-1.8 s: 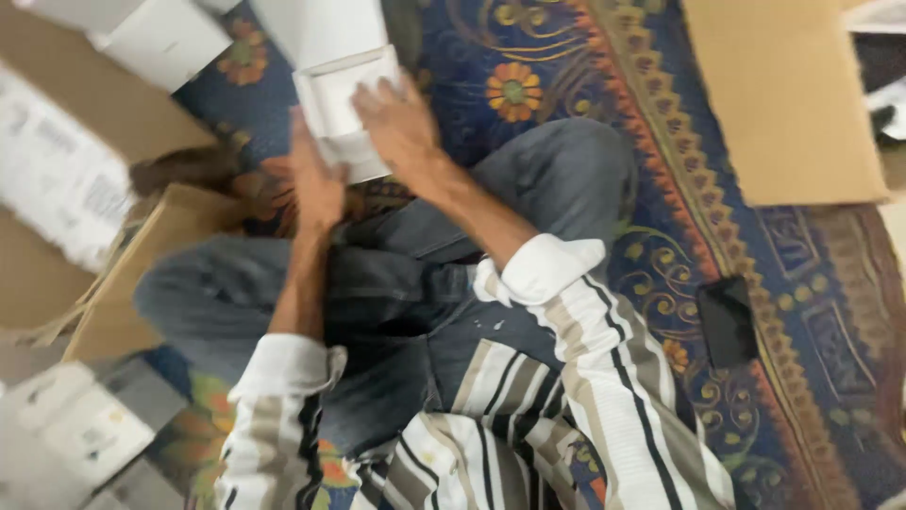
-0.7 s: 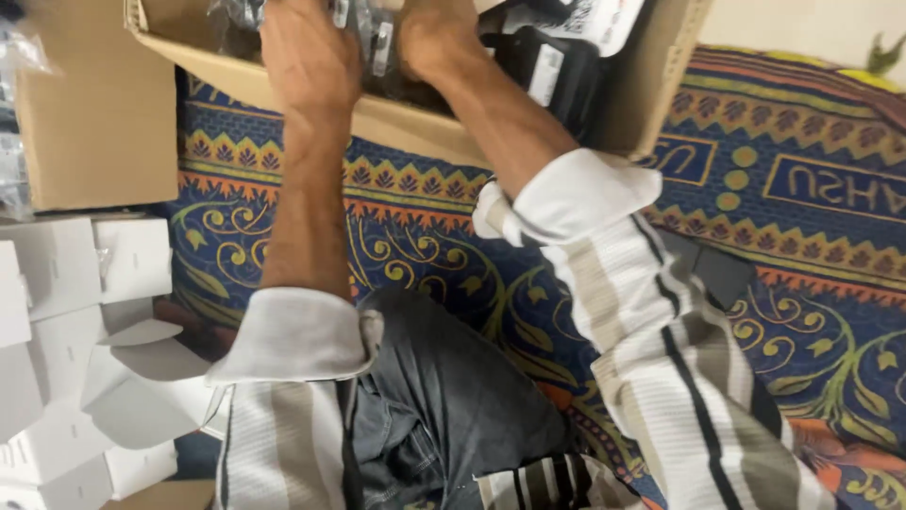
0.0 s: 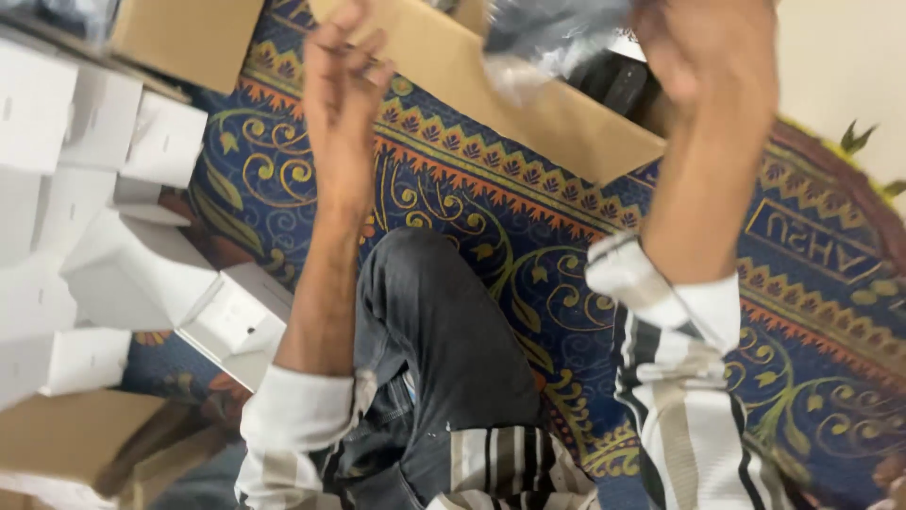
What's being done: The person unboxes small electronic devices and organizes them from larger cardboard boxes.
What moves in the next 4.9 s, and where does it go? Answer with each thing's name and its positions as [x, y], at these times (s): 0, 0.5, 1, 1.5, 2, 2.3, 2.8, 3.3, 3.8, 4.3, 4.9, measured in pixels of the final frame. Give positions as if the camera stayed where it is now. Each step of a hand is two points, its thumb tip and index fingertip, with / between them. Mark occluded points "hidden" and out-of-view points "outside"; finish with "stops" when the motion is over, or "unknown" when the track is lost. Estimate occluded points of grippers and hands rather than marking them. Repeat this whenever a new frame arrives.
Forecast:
white product box with hinged lid: [226, 319] [226, 319] [226, 319] [226, 319] [226, 319] [226, 319] [226, 319] [226, 319] [249, 328] [227, 357] [268, 369]
QR speaker device in plastic bag: [555, 35] [351, 400] [300, 454] [332, 450] [292, 396] [241, 347] [213, 343] [229, 346] [272, 356] [262, 396] hidden
left hand: [371, 74]/[344, 22] [307, 427]/[305, 403] [276, 457]/[247, 448] [324, 506]/[309, 481] [257, 407]/[267, 420] [193, 355]/[194, 359] [210, 352]/[181, 345] [184, 352]/[157, 350] [147, 363]/[174, 317] [230, 400]/[174, 387] [234, 453]/[225, 379]
right hand: [466, 94]/[453, 68] [397, 360]/[388, 338] [289, 433]/[266, 402] [325, 418]/[353, 404] [284, 387]/[276, 356] [239, 324]/[252, 303] [213, 329]/[203, 318] [212, 305]/[220, 283] [188, 284]/[221, 283] [264, 367]/[213, 327] [317, 372]/[241, 360]

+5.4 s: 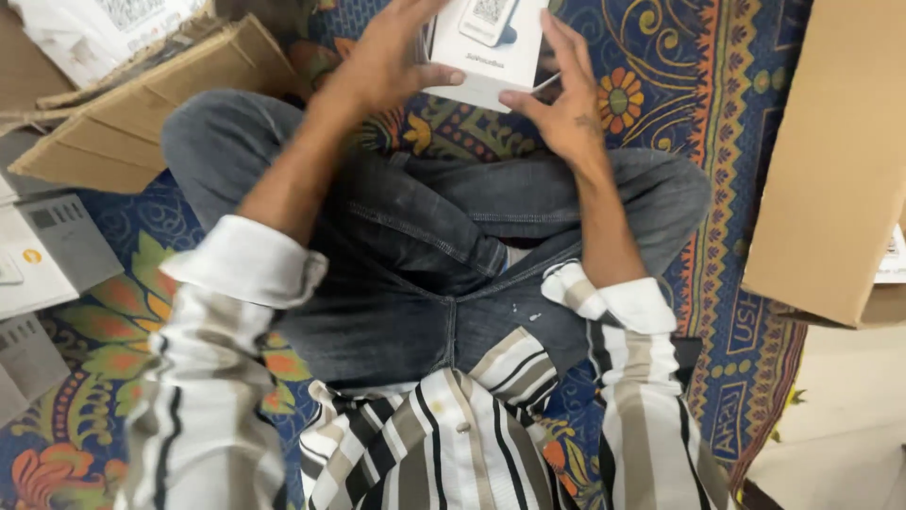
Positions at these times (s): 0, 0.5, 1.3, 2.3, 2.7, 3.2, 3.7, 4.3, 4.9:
white product box with hinged lid: [484, 50] [496, 43] [492, 51] [478, 84] [503, 26] [487, 19] stops
QR speaker device in plastic bag: hidden hidden hidden [494, 107] [485, 69] [446, 69] [446, 69] hidden hidden
white QR code card: hidden hidden hidden hidden hidden outside outside [498, 75] [496, 71]
left hand: [451, 80]/outside [470, 89]/[445, 36] [427, 49]/[419, 15] [463, 102]/[410, 51] [444, 99]/[407, 4] outside unknown
right hand: [501, 117]/[541, 22] [508, 89]/[564, 21] [528, 94]/[560, 8] [558, 82]/[555, 70] outside outside outside [509, 117]/[538, 68] [547, 27]/outside

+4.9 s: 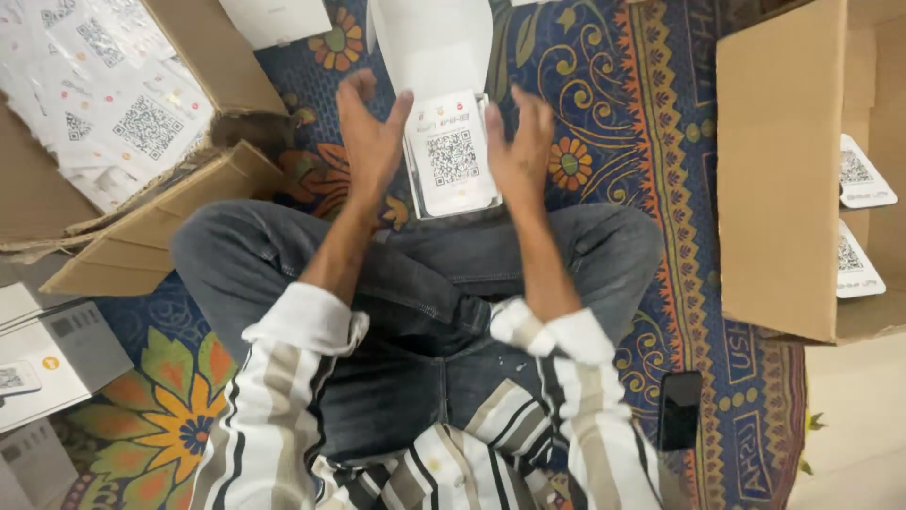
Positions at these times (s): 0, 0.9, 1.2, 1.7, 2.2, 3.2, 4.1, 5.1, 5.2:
white product box with hinged lid: [446, 120] [436, 148] [435, 139] [438, 146] [438, 148] [428, 184] [439, 191] [437, 180] [433, 178]
white QR code card: [450, 153] [433, 196] [434, 179] [439, 181] [436, 188] [425, 223] hidden hidden hidden
left hand: [408, 99]/[383, 78] [415, 149]/[400, 127] [419, 161]/[381, 95] [456, 219]/[454, 162] [448, 228]/[450, 165] [391, 202]/[373, 145] [391, 205]/[381, 187] [406, 204]/[416, 147] [402, 198]/[408, 139]
right hand: [486, 115]/[510, 92] [461, 142]/[471, 134] [484, 146]/[495, 88] [500, 58]/[539, 60] [502, 87]/[518, 71] [473, 197]/[481, 142] [457, 206]/[477, 150] [455, 216]/[478, 143] [454, 212]/[474, 146]

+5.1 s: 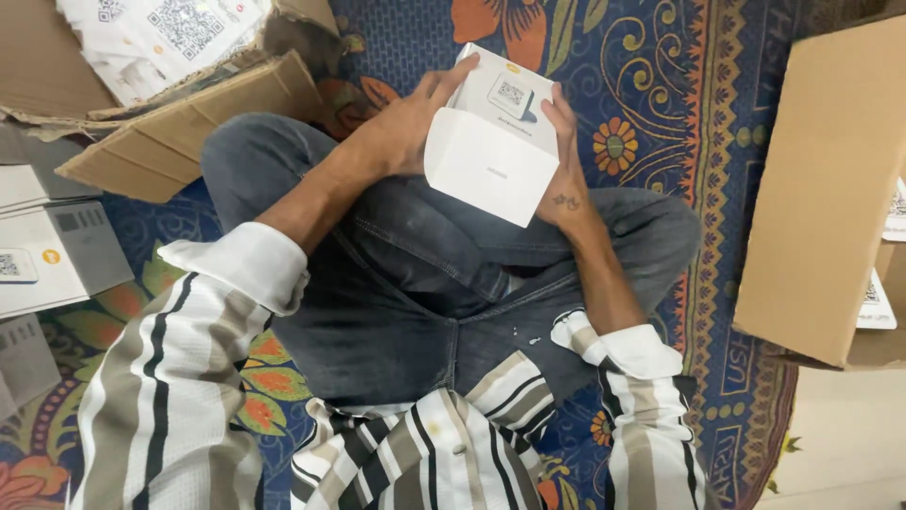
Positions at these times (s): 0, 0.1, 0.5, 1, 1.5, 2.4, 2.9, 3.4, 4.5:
white product box with hinged lid: [493, 135] [487, 131] [497, 129] [496, 88] [512, 61] [513, 102] [502, 115] [507, 113] [470, 104]
left hand: [452, 156]/[481, 93] [449, 150]/[471, 85] [455, 153]/[479, 55] [470, 110]/[466, 2] [470, 14]/[465, 3] [498, 119]/[465, 27] [436, 104]/[467, 53] [463, 104]/[475, 51] [436, 89]/[425, 62]
right hand: [502, 177]/[546, 101] [501, 173]/[542, 102] [521, 160]/[553, 93] [523, 117]/[552, 22] [524, 92]/[564, 28] [496, 150]/[551, 73] [490, 159]/[547, 84] [498, 163]/[553, 90] [481, 182]/[498, 90]

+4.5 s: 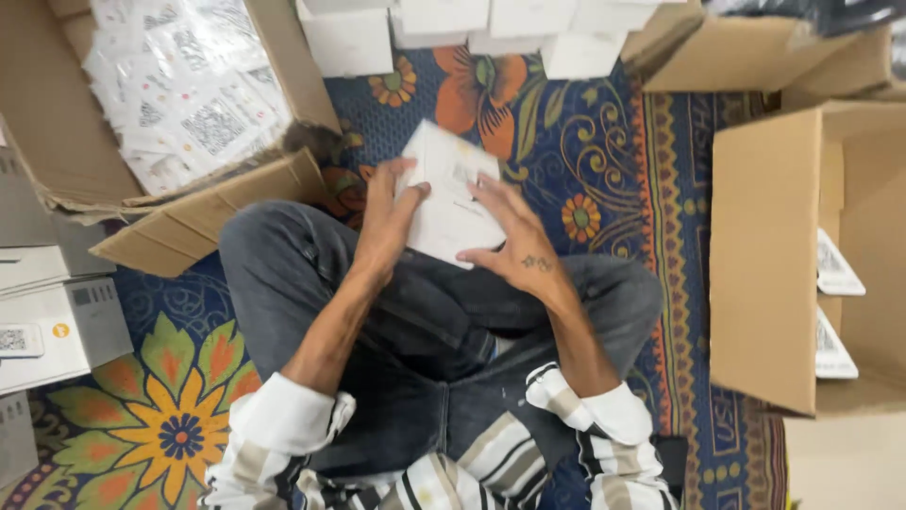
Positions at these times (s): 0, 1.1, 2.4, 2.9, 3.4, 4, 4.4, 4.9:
white product box with hinged lid: [450, 194] outside stops
white product box with hinged lid: hidden outside outside [170, 195] [481, 202] [447, 201] [440, 164] [435, 171]
left hand: [421, 185]/[412, 165] [179, 194]/[87, 142] outside [112, 252]/[88, 170] [480, 234]/[447, 219] [421, 263]/[410, 246] [425, 221]/[431, 185] [448, 215]/[451, 188]
right hand: [461, 258]/[471, 185] [252, 131]/[240, 48] outside/[33, 156] [252, 205]/[285, 109] [494, 199]/[535, 163] [472, 213]/[491, 161] [431, 272]/[454, 187] [473, 200]/[488, 150]

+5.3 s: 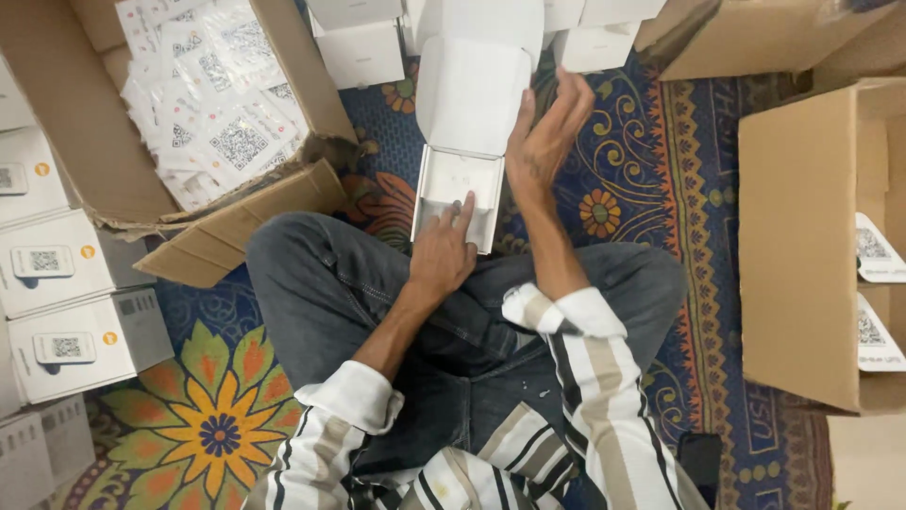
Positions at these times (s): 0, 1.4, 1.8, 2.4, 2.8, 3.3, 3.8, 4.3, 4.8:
QR speaker device in plastic bag: hidden hidden [778, 186] [769, 149] [700, 201] [551, 314] [518, 337] [505, 285] [515, 283]
left hand: [473, 247]/[468, 192] [847, 260]/[857, 244] unknown
right hand: [528, 91]/[562, 67] [887, 286]/outside [797, 180]/[789, 184] [707, 160]/[718, 168] [717, 209]/[729, 198] [600, 296]/[605, 254] [553, 265]/[529, 268] [517, 290]/[527, 252] [549, 265]/[555, 239]

